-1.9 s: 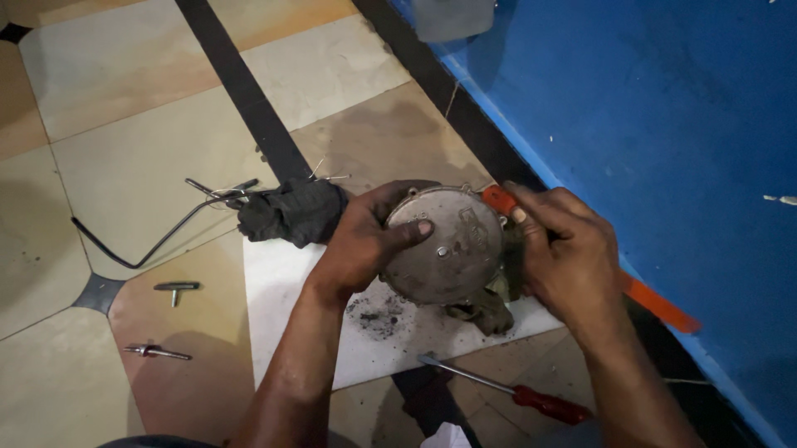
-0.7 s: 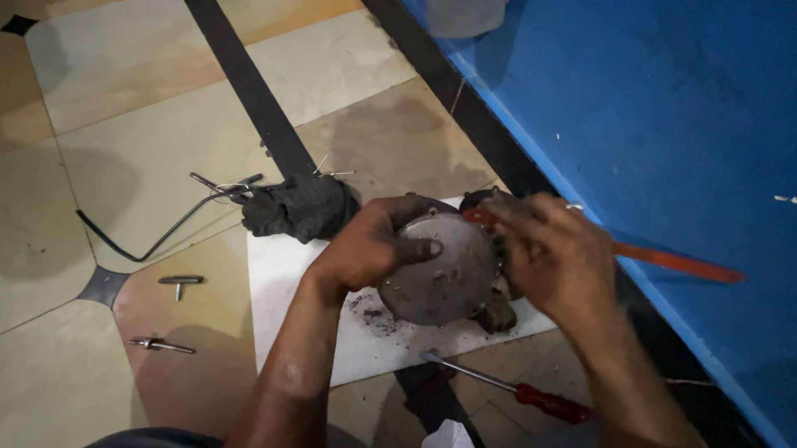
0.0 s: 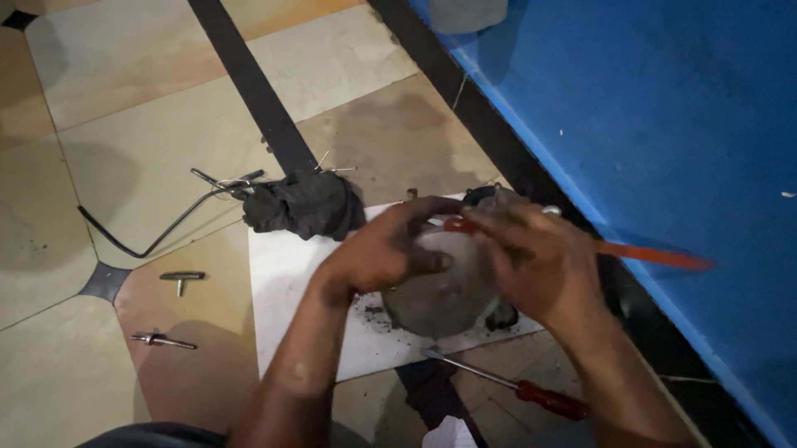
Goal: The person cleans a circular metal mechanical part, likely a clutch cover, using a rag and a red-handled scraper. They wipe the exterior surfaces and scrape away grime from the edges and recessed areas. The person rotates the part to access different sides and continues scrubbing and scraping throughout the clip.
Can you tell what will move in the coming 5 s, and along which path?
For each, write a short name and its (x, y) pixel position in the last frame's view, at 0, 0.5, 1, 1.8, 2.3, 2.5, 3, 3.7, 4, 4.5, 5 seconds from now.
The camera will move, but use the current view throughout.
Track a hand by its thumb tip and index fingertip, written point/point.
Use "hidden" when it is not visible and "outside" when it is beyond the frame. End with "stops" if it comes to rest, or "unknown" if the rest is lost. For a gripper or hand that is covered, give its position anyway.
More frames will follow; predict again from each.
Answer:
round metal cover plate: (440, 281) (457, 256) (447, 255) (435, 261) (436, 274) (430, 288) (423, 294) (426, 302) (425, 302) (418, 300) (421, 316)
orange-red hacksaw blade scraper: (594, 246) (522, 211) (601, 264) (601, 267) (596, 274) (603, 245) (596, 251) (576, 260) (577, 259) (583, 259) (566, 256)
left hand: (447, 263)/(462, 202) (436, 253)/(444, 213) (439, 242)/(441, 216) (431, 247)/(435, 218) (437, 262)/(449, 229) (435, 275)/(446, 247) (426, 276)/(437, 251) (434, 279)/(448, 247) (431, 276)/(444, 245) (425, 282)/(442, 247) (437, 298)/(446, 267)
right hand: (484, 242)/(472, 211) (508, 216)/(511, 184) (503, 215)/(500, 188) (496, 230)/(490, 201) (487, 234)/(477, 208) (497, 242)/(474, 219) (481, 248)/(466, 223) (464, 249)/(449, 226) (469, 251)/(454, 229) (470, 252)/(454, 229) (457, 263)/(434, 243)

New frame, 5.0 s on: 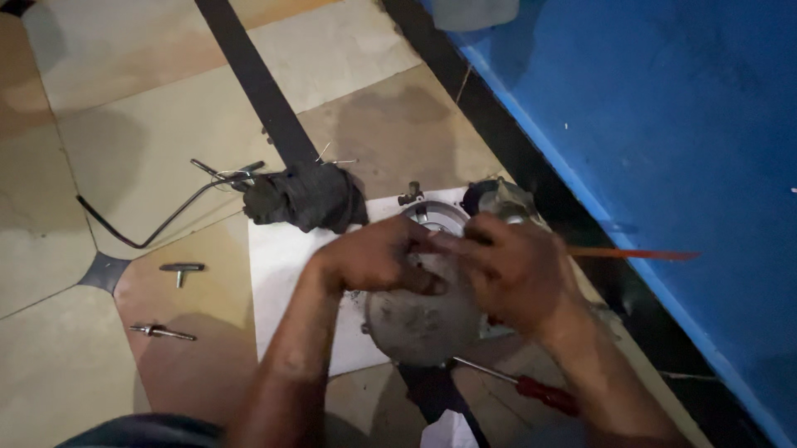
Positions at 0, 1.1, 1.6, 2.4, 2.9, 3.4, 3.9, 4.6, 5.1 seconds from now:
round metal cover plate: (425, 311) (413, 247) (452, 240) (461, 211) (455, 213) (463, 205) (465, 206) (459, 203) (457, 197)
orange-red hacksaw blade scraper: (572, 251) (600, 274) (501, 214) (621, 293) (612, 295) (634, 289) (625, 305) (538, 244) (606, 292)
left hand: (441, 294)/(450, 262) (406, 232)/(410, 203) (436, 250)/(440, 217) (456, 236)/(465, 198) (454, 234)/(462, 193) (458, 232)/(468, 191) (461, 233)/(473, 191) (456, 227)/(464, 188) (452, 225)/(462, 181)
right hand: (461, 258)/(438, 238) (492, 235)/(474, 203) (493, 232)/(485, 196) (518, 205)/(514, 167) (513, 209)/(511, 168) (531, 204)/(525, 170) (526, 206)/(523, 167) (500, 228)/(498, 180) (505, 211)/(497, 176)

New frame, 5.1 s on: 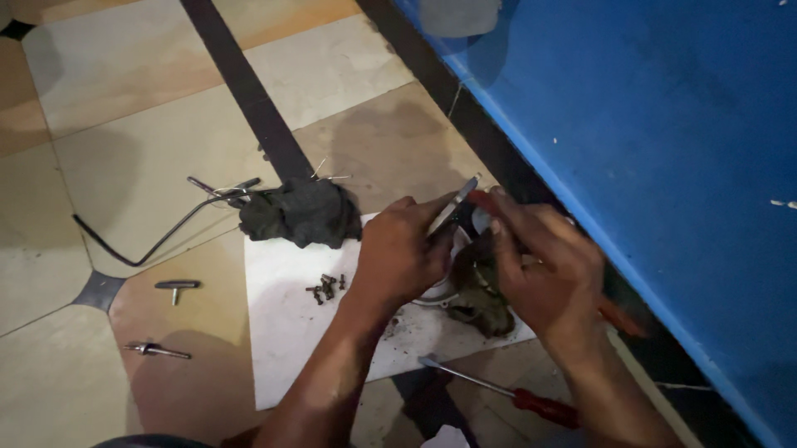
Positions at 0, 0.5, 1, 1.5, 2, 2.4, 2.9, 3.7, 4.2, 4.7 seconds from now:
round metal cover plate: (451, 208) (448, 207) (453, 200) (453, 198) (491, 241) (497, 218) (477, 208) (467, 199) (461, 194) (458, 190)
orange-red hacksaw blade scraper: (595, 300) (579, 305) (571, 308) (569, 312) (542, 208) (561, 174) (643, 322) (643, 335) (608, 310) (519, 281)
left hand: (446, 236)/(456, 193) (446, 234)/(451, 195) (444, 232)/(448, 198) (443, 236)/(445, 204) (492, 263)/(498, 229) (479, 254)/(496, 215) (449, 244)/(478, 203) (452, 234)/(471, 194) (451, 230)/(465, 181) (445, 235)/(459, 184)
right hand: (497, 222)/(488, 188) (474, 239)/(468, 202) (466, 241)/(460, 203) (465, 248)/(454, 205) (518, 227)/(537, 173) (552, 195)/(569, 154) (519, 216)/(525, 176) (511, 227)/(513, 185) (500, 220)/(501, 180) (458, 251)/(458, 212)

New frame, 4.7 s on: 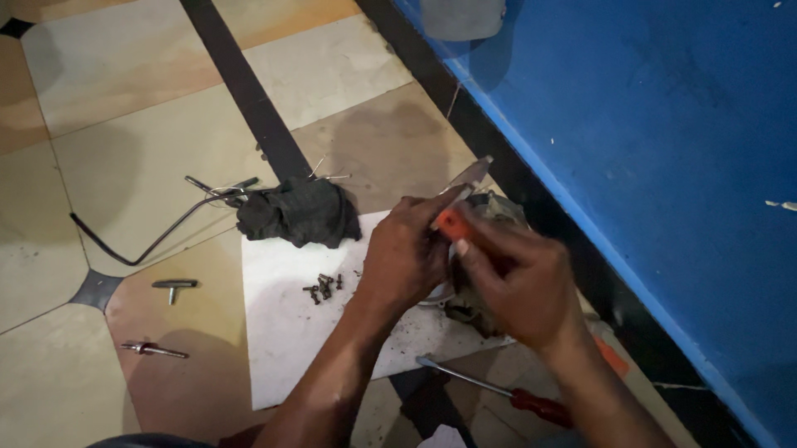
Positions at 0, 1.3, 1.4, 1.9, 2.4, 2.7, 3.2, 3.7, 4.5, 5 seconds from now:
round metal cover plate: (460, 189) (457, 218) (463, 229) (480, 235) (463, 226) (443, 192) (449, 201) (448, 191) (449, 220) (416, 196)
orange-red hacksaw blade scraper: (523, 280) (576, 341) stops
dirty olive-brown rag: (473, 312) (520, 229) (497, 232) (510, 233) (490, 212) (444, 302) (447, 249) (436, 248) (457, 252) (428, 250)
left hand: (446, 234)/(460, 183) (448, 240)/(465, 207) (457, 252)/(476, 215) (477, 267)/(497, 246) (467, 245)/(475, 221) (436, 245)/(446, 185) (447, 251)/(465, 210) (450, 243)/(448, 204) (452, 216)/(463, 229) (336, 192)/(378, 182)
right hand: (460, 250)/(459, 211) (533, 241)/(520, 214) (502, 241)/(491, 212) (520, 213)/(514, 198) (493, 222)/(496, 212) (443, 277)/(445, 259) (459, 256)/(456, 233) (454, 262)/(449, 233) (494, 235)/(473, 208) (426, 282)/(407, 256)

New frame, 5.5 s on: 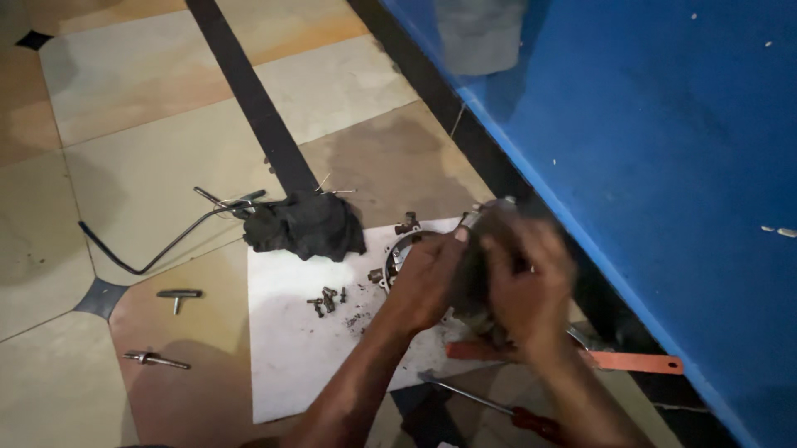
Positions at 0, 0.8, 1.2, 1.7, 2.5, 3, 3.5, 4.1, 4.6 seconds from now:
round metal cover plate: (477, 243) (476, 232) (479, 237) (467, 225) (467, 244) (455, 238) (452, 231) (440, 242) (450, 233)
dirty olive-brown rag: (478, 269) (471, 282) (521, 277) (489, 257) (520, 264) (505, 249) (489, 238) (465, 246) (482, 245)
left hand: (458, 237)/(467, 270) (434, 233)/(453, 241) (418, 215)/(447, 239) (394, 217)/(438, 221) (422, 218)/(408, 172) (467, 252)/(431, 248) (465, 245)/(432, 247) (449, 252)/(432, 243) (462, 251)/(439, 245)
right hand: (492, 239)/(502, 211) (481, 253)/(475, 229) (537, 216)/(549, 208) (473, 242)/(487, 235) (523, 226)/(515, 204) (533, 222)/(529, 200) (494, 235)/(493, 214) (483, 247)/(465, 219) (506, 238)/(494, 219)

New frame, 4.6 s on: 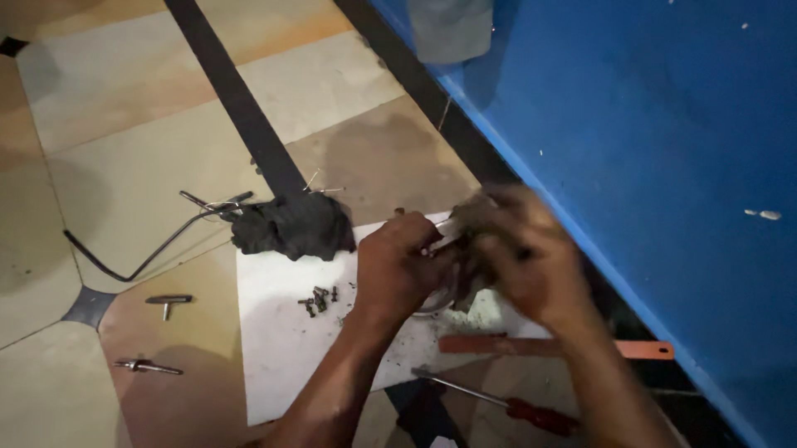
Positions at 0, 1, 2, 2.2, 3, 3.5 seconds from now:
round metal cover plate: (442, 231) (433, 223) (412, 197) (436, 202) (461, 216) (445, 210)
dirty olive-brown rag: (474, 243) (509, 229) (471, 225) (503, 221) (521, 209) (470, 206)
left hand: (455, 250)/(432, 244) (403, 201)/(401, 209) (373, 194)/(381, 177) (403, 214)/(414, 202) (401, 213)/(437, 198) (395, 224)/(433, 231)
right hand: (498, 235)/(485, 216) (521, 216)/(518, 209) (459, 236)/(478, 211) (497, 217)/(511, 180) (522, 209)/(538, 190) (440, 256)/(445, 212)

